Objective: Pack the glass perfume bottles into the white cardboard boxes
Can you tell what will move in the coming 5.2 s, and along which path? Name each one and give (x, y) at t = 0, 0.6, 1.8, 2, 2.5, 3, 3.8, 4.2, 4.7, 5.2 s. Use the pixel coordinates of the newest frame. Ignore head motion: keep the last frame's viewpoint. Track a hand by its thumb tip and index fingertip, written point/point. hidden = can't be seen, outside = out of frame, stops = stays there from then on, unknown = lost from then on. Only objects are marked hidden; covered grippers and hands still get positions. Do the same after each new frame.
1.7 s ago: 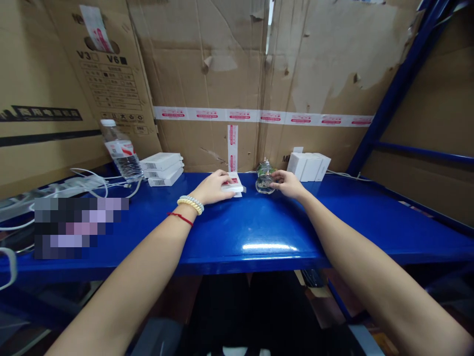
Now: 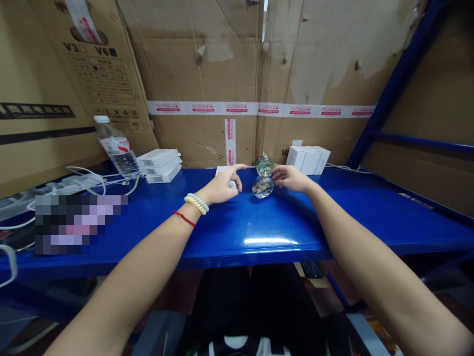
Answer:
clear round glass perfume bottle: (263, 186) (268, 185) (254, 185) (253, 186) (251, 187) (252, 189) (251, 194) (253, 194) (256, 193) (252, 193)
left hand: (234, 192)/(248, 168) (233, 190)/(245, 175) (242, 192)/(247, 178) (246, 191)/(248, 180) (244, 189)/(247, 180) (245, 191)/(249, 181) (249, 198)/(247, 192) (252, 200)/(250, 192) (254, 199)/(253, 187) (248, 198)/(248, 188)
right hand: (274, 185)/(269, 175) (274, 191)/(271, 182) (262, 187)/(257, 179) (261, 189)/(255, 180) (261, 191)/(256, 182) (265, 194)/(256, 185) (284, 182)/(279, 179) (283, 181)/(279, 169) (276, 181)/(274, 175) (271, 183)/(272, 177)

